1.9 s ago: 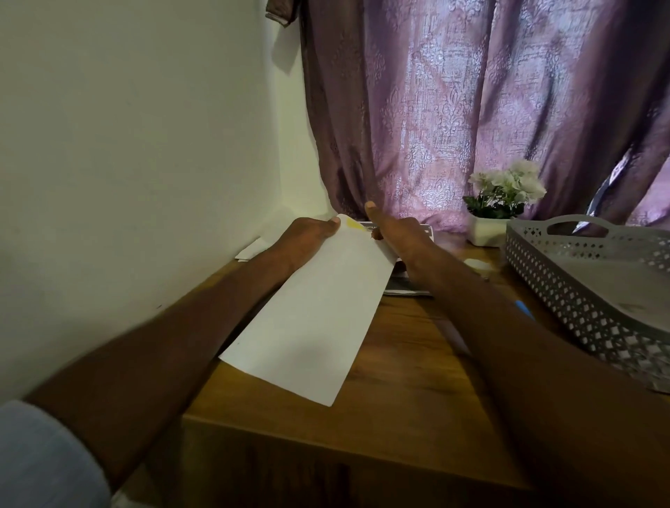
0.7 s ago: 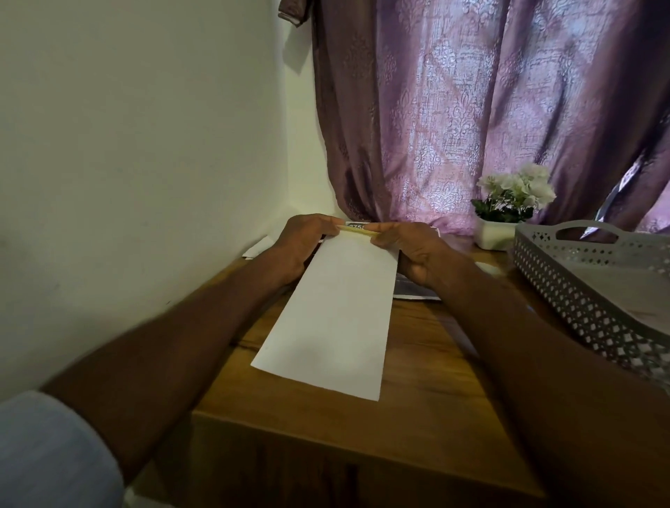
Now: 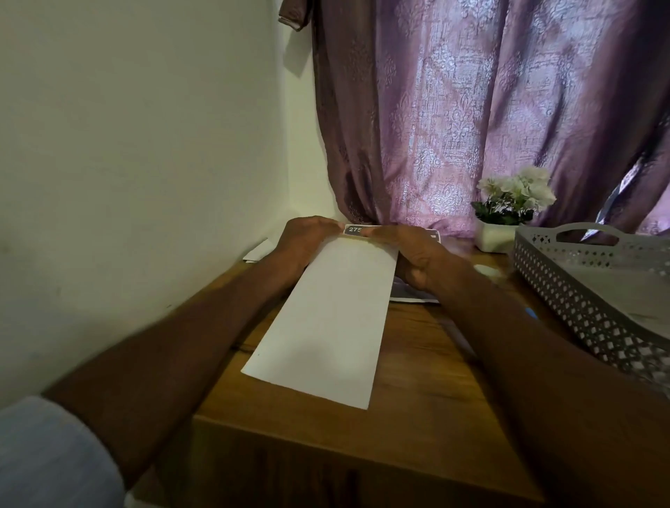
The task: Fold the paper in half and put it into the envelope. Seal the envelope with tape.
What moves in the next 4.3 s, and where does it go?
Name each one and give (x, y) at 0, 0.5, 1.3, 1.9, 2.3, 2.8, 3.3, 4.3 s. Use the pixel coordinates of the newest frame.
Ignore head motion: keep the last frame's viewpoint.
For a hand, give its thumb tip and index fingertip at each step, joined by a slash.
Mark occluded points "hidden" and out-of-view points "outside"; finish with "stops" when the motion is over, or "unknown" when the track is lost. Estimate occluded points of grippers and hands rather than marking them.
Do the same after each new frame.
white envelope: (330, 316) (324, 314) (348, 313) (339, 311) (342, 310) (361, 315) (358, 321) (344, 300)
left hand: (341, 227)/(340, 229) (343, 233)/(335, 222) (327, 228)/(322, 223) (345, 219)/(332, 230) (344, 221)/(330, 230) (310, 210)/(315, 227) (334, 224)/(329, 238) (266, 298)/(264, 282)
right hand: (367, 241)/(362, 236) (360, 249)/(365, 240) (366, 242)/(367, 232) (370, 236)/(374, 228) (369, 218)/(371, 222) (374, 235)/(375, 228) (361, 231)/(363, 223) (378, 290)/(367, 279)

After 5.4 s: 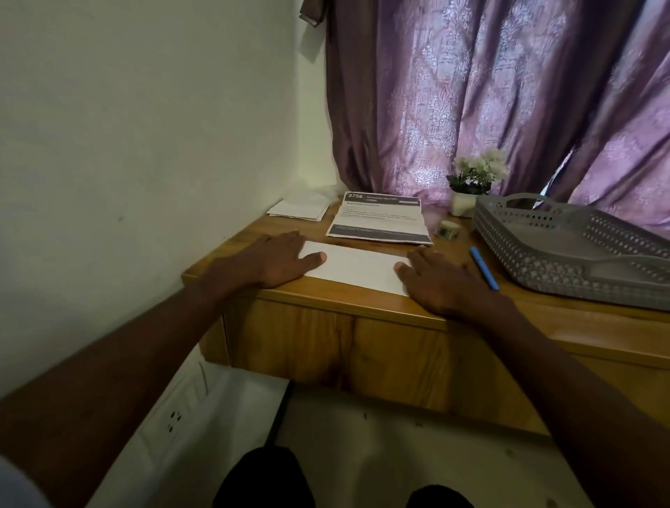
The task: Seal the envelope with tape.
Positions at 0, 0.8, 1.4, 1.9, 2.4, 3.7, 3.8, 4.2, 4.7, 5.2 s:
small stamp-like piece of tape: hidden hidden hidden (404, 195) (394, 194) stops
left hand: (322, 254)/(305, 235) (358, 206)/(352, 203) (378, 202)/(382, 199) (385, 190)/(385, 190) (380, 184)/(385, 186) (391, 189)/(389, 192) (391, 187)/(390, 191) (389, 190)/(386, 194) (389, 188)/(383, 197) (391, 191)/(390, 189)
right hand: (400, 265)/(409, 251) (429, 213)/(431, 207) (427, 229)/(443, 212) (393, 192)/(408, 168) (390, 195)/(397, 175) (389, 191)/(393, 200) stops

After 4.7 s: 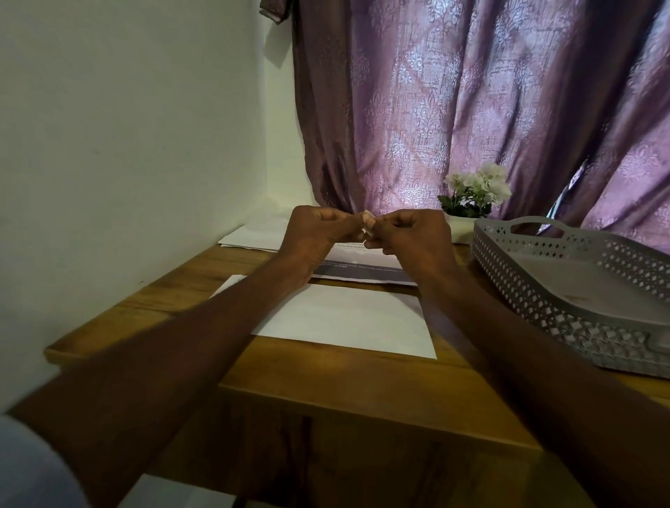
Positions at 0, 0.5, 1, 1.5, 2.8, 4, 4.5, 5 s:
small stamp-like piece of tape: (367, 222) (369, 226) (366, 226) (367, 227) (366, 230) (366, 216) (388, 233) (403, 256)
left hand: (365, 213)/(359, 224) (369, 217)/(368, 214) (364, 223)/(363, 223) (366, 224)/(357, 228) (366, 219)/(362, 227) (359, 211)/(359, 219) (372, 234)/(364, 217) (396, 284)/(390, 282)
right hand: (367, 214)/(370, 225) (367, 219)/(370, 228) (364, 222)/(370, 227) (366, 224)/(371, 228) (367, 213)/(382, 228) (384, 197)/(385, 215) (389, 227)/(378, 220) (404, 250)/(402, 250)

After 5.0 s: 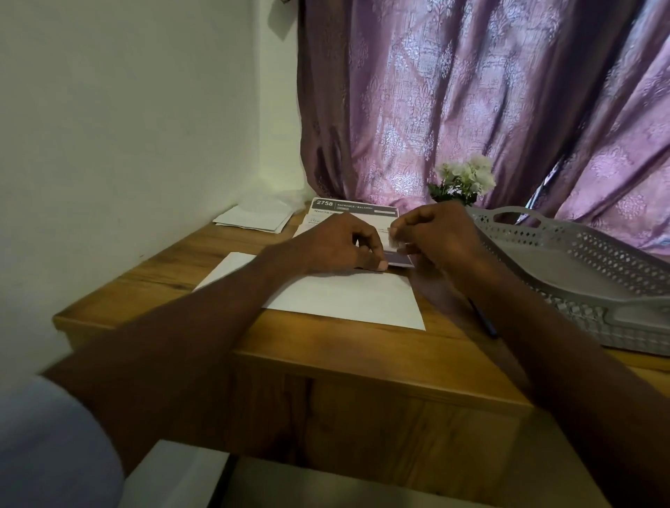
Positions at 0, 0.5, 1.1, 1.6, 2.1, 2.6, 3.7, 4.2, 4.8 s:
small stamp-like piece of tape: (396, 239) (407, 311) (403, 309) (407, 311) hidden hidden (410, 316) stops
left hand: (388, 264)/(383, 262) (394, 288)/(390, 284) (398, 290)/(388, 284) (397, 291)/(389, 285) (410, 300)/(392, 290) (410, 303)/(394, 292) (410, 298)/(400, 292) (407, 297)/(399, 291) (402, 294)/(398, 290)
right hand: (397, 232)/(396, 232) (409, 307)/(408, 299) (402, 314)/(407, 307) (395, 315)/(408, 291) (397, 315)/(421, 308) (399, 311)/(421, 310) (412, 284)/(425, 297) (417, 289)/(427, 292) (395, 308)/(419, 300)

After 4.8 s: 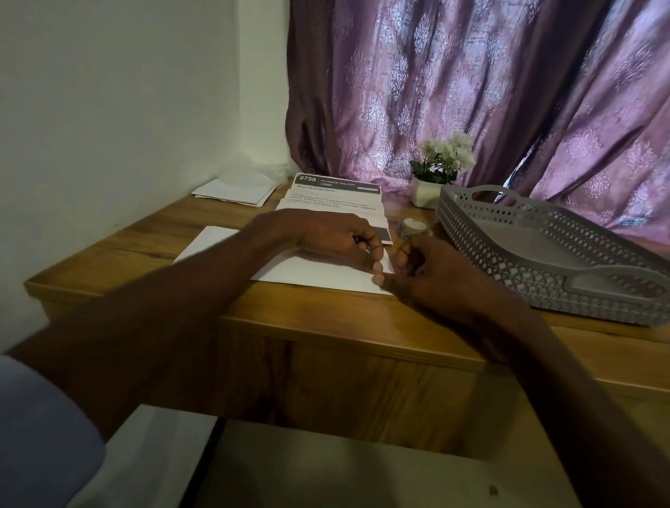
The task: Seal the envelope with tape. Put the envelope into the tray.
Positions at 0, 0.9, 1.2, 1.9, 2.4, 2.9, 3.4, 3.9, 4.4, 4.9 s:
white envelope: (295, 267) (309, 286) (309, 286) (293, 266) (297, 261) (304, 259) (292, 237) (294, 226) (399, 63) (547, 155)
small stamp-like piece of tape: (387, 284) (387, 284) (387, 284) (388, 283) (388, 284) (387, 284) (385, 284) (387, 291) (458, 202) (537, 239)
left hand: (381, 265)/(377, 262) (358, 207)/(339, 216) (224, 203)/(198, 190) (231, 237)/(202, 229) (227, 242)/(215, 214) (238, 231)/(203, 233) (212, 211)/(182, 189) (188, 208)/(191, 200) (276, 65)/(269, 52) (449, 97)/(446, 95)
right hand: (373, 277)/(396, 271) (407, 253)/(399, 270) (402, 258)/(393, 270) (400, 263)/(393, 273) (404, 267)/(390, 259) (389, 259)/(385, 268) (395, 254)/(387, 266) (327, 200)/(328, 187) (472, 67)/(451, 67) (583, 156)/(573, 157)

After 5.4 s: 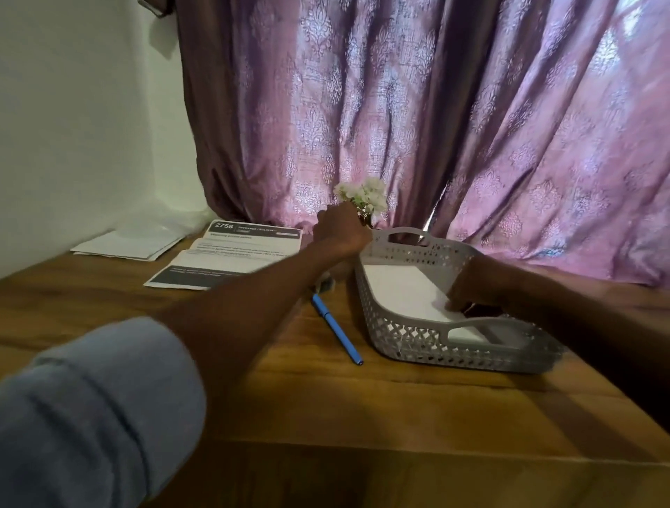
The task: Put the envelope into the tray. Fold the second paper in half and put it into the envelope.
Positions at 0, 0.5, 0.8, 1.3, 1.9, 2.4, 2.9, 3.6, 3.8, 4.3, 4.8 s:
white envelope: (414, 294) (394, 286) stops
printed paper sheet with dark bands: (232, 255) (232, 255) (232, 255) (232, 255) (236, 258) (234, 245) (216, 230) (213, 267) (207, 273) (204, 278) (193, 286)
left hand: (360, 231)/(355, 233) (362, 249)/(366, 253) (356, 233)/(359, 237) (174, 233)/(170, 240) (199, 242)/(179, 248) (207, 215)/(211, 225) (170, 197)/(180, 198) (145, 226)/(164, 223) (149, 220)/(164, 223) (138, 214)/(148, 223) (117, 211)/(136, 213)
right hand: (452, 312)/(455, 298) (416, 305)/(414, 296) (405, 270)/(409, 260) (221, 248)/(233, 255) (219, 266)/(245, 266) (218, 266)/(239, 264) (252, 209)/(284, 192) (243, 229)/(254, 230) (245, 232)/(252, 230) (257, 233)/(256, 233) (253, 232)/(247, 229)

